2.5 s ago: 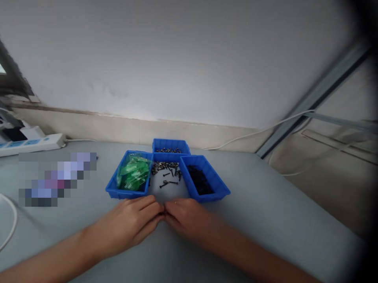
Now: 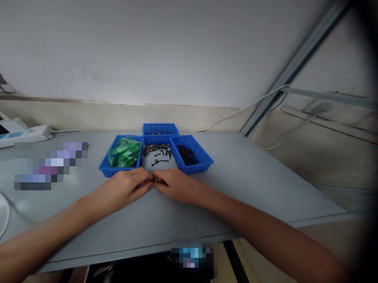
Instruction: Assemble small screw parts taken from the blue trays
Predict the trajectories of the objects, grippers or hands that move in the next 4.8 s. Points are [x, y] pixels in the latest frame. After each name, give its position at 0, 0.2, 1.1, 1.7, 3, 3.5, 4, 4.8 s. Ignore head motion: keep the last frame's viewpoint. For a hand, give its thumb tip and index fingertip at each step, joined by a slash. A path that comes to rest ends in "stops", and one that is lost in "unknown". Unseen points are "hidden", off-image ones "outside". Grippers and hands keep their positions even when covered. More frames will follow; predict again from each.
left hand: [149, 186]/[149, 187] [149, 185]/[147, 187] [150, 190]/[146, 196] [149, 185]/[145, 191] [148, 186]/[143, 191] [152, 196]/[149, 197] [147, 190]/[143, 194] [149, 185]/[144, 189]
right hand: [154, 185]/[157, 187] [153, 186]/[157, 188] [155, 190]/[159, 191] [158, 184]/[156, 185] [157, 184]/[154, 185] [157, 192]/[158, 193] [156, 191]/[158, 189] [157, 185]/[159, 185]

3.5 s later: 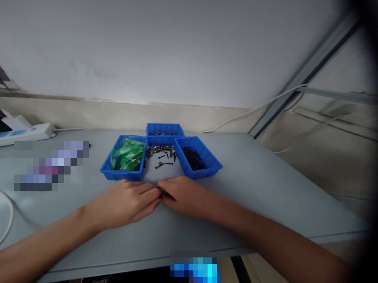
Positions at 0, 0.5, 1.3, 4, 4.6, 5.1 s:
left hand: [156, 202]/[152, 203] [151, 195]/[146, 198] [153, 190]/[147, 193] unknown
right hand: [161, 197]/[162, 198] [160, 197]/[163, 194] [161, 190]/[163, 189] [164, 189]/[155, 188] [154, 184]/[150, 179] [165, 181]/[159, 188]

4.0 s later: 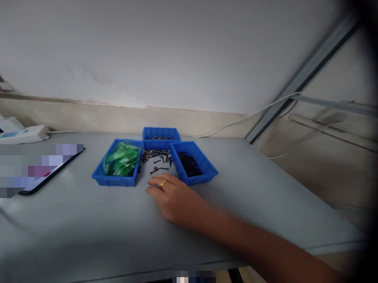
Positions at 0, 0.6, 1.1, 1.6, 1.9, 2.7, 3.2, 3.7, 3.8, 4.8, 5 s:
small black screw: [154, 171] [154, 176] [154, 179] [156, 192] [158, 196] [154, 194] [153, 189] [152, 190] stops
right hand: [159, 196]/[150, 195] [150, 190]/[146, 185] [161, 187]/[155, 194] [164, 191]/[152, 192] [165, 194]/[153, 194] [162, 193]/[153, 192] [157, 196]/[153, 191] [157, 191]/[159, 194] [157, 192]/[159, 195] [157, 197]/[159, 198] [160, 195]/[161, 196]

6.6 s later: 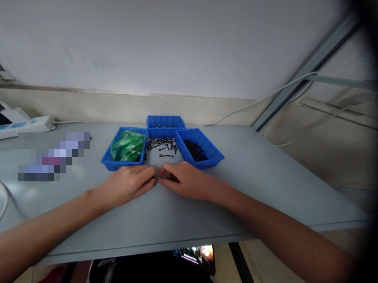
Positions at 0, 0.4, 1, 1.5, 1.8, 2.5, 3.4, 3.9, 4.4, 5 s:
left hand: [155, 180]/[149, 184] [159, 184]/[154, 184] [155, 186]/[150, 187] [155, 188]/[152, 187] [156, 186]/[154, 186] [156, 184]/[150, 186] [158, 184]/[156, 180] [154, 184]/[149, 186] [152, 184]/[148, 186] [158, 185]/[157, 182]

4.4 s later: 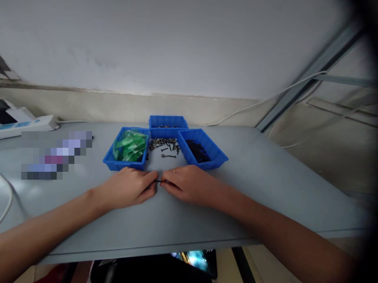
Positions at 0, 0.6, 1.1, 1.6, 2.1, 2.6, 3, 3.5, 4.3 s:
left hand: [154, 184]/[150, 187] [160, 186]/[159, 183] [157, 185]/[154, 186] [158, 184]/[152, 184] [158, 180]/[149, 183] [158, 183]/[151, 183] [156, 181]/[149, 184] [156, 180]/[149, 183] [156, 179]/[151, 181]
right hand: [163, 185]/[167, 187] [164, 182]/[166, 186] [164, 187]/[167, 185] [165, 183]/[168, 182] [166, 179]/[167, 180] [167, 177]/[169, 178] [167, 179]/[168, 175] [164, 179]/[169, 180] [166, 177]/[167, 176]

